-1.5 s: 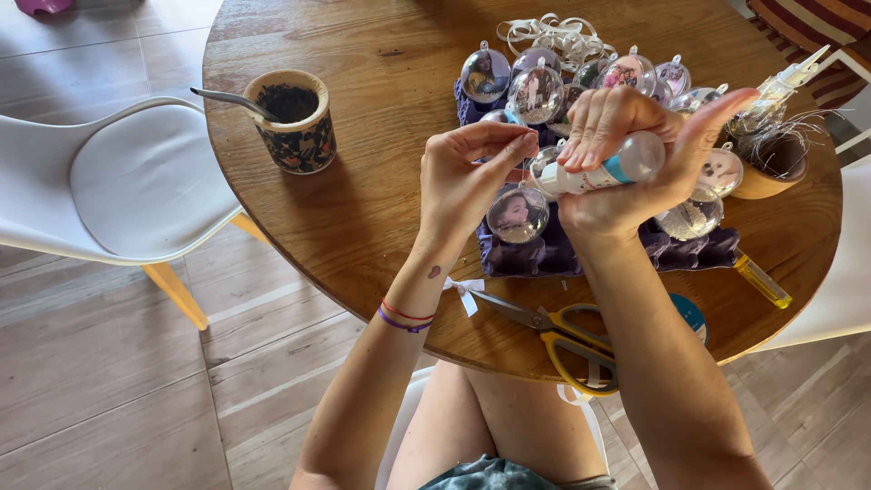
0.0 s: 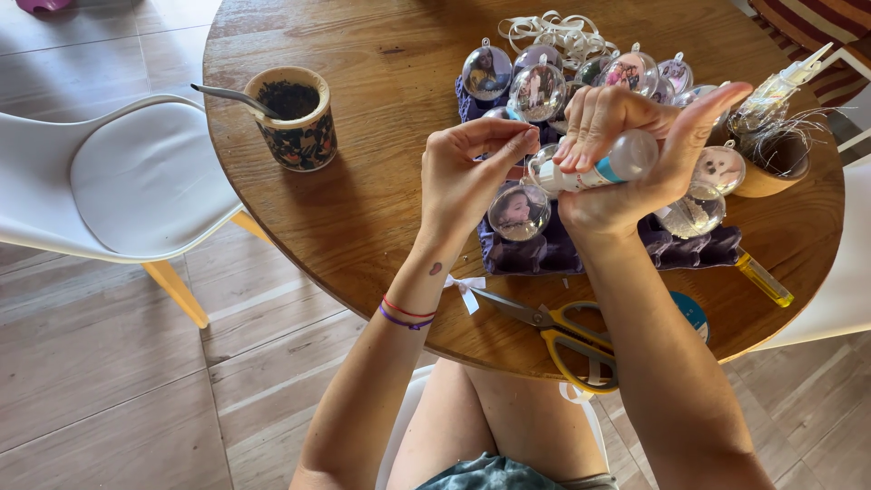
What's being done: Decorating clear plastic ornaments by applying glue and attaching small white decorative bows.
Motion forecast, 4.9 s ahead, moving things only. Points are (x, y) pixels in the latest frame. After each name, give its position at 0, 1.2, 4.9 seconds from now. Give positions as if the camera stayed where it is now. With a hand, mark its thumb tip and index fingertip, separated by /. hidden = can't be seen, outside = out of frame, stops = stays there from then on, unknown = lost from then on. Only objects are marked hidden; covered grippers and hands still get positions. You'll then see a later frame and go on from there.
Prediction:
clear ball ornament with child's portrait: (519, 212) (521, 211) (543, 212)
left hand: (537, 132)/(537, 132) (540, 132)/(539, 133) (565, 134)/(555, 129)

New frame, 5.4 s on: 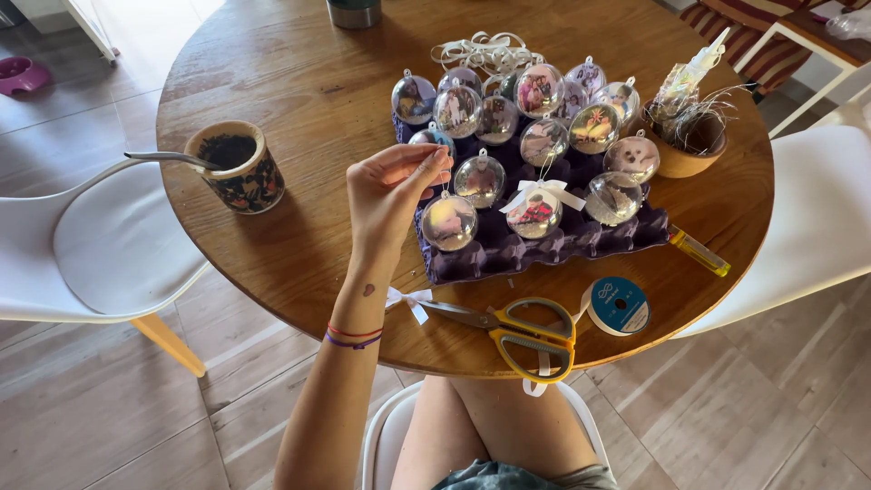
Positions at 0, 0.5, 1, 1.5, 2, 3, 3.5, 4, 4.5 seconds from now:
small glue bottle with white nozzle: hidden (849, 170) (728, 190) (697, 191) stops

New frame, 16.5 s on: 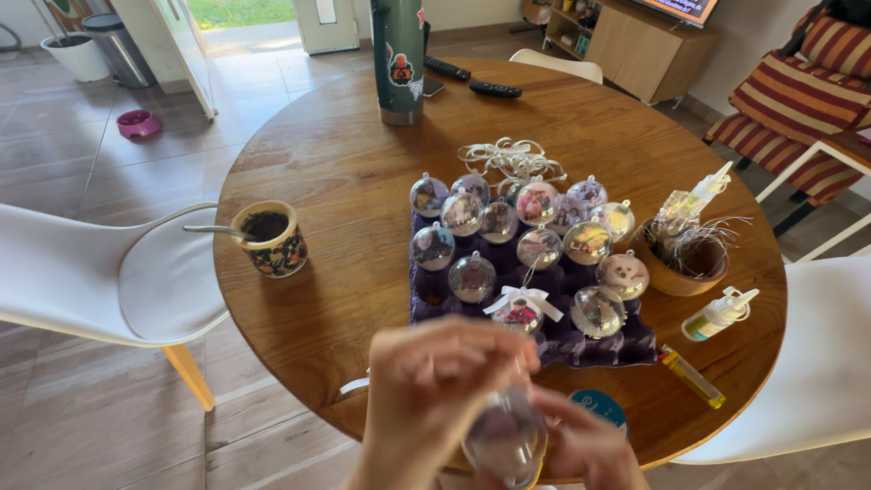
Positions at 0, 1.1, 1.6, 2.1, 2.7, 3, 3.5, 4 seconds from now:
clear ball ornament with child's portrait: (505, 436) (419, 309) (418, 309) (419, 309) (424, 309) stops
left hand: (525, 356)/(530, 354) (420, 247)/(423, 243) (418, 241)/(425, 243) (414, 239)/(423, 234) (356, 274)/(363, 261) (349, 321)/(354, 303) (325, 369)/(319, 342) (437, 337)/(390, 285)
right hand: outside (411, 339)/(446, 299) (412, 338)/(445, 298) (413, 338)/(447, 301) (412, 336)/(448, 306) (414, 339)/(454, 303) (481, 357)/(506, 322) (452, 307)/(452, 292)

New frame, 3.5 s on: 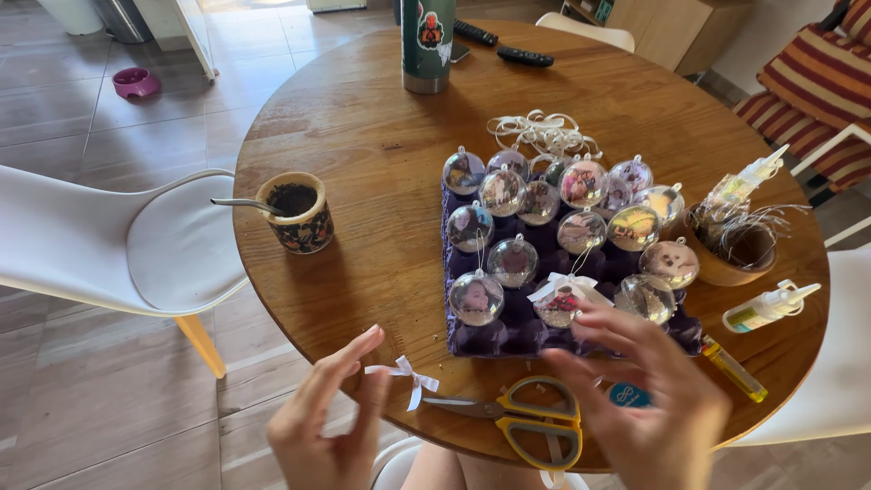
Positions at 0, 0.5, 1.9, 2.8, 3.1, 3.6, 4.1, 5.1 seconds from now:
left hand: (381, 365)/(374, 336) (493, 330)/(437, 271) (477, 308)/(446, 275) (477, 309)/(446, 276) (478, 309)/(448, 274) (485, 308)/(450, 274) (464, 323)/(422, 275) (484, 420)/(508, 409)
right hand: (550, 357)/(580, 321) (503, 297)/(503, 281) (476, 277)/(483, 278) (478, 277)/(480, 273) (478, 274)/(482, 270) (566, 283)/(543, 242) (775, 429)/(753, 390) (708, 481)/(702, 460)

